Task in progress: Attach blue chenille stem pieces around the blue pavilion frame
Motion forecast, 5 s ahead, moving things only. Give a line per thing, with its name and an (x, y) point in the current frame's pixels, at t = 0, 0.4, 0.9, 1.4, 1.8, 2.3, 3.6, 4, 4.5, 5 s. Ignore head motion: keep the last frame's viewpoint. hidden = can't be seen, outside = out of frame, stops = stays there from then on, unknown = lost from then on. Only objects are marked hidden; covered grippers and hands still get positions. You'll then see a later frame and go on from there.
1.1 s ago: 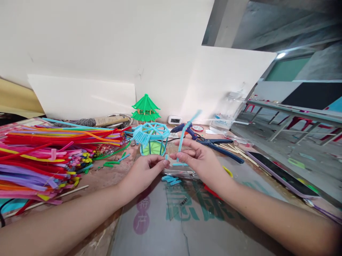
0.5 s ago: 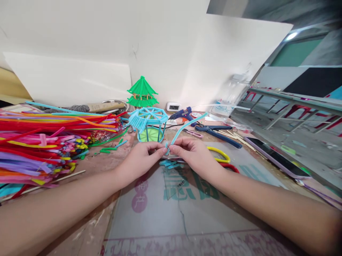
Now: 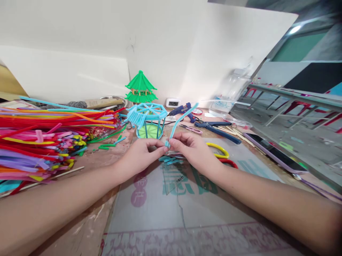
long light blue chenille stem: (178, 122) (178, 121) (177, 121) (174, 120) (171, 121) (174, 121) (177, 122) (175, 121) (170, 121) (171, 121)

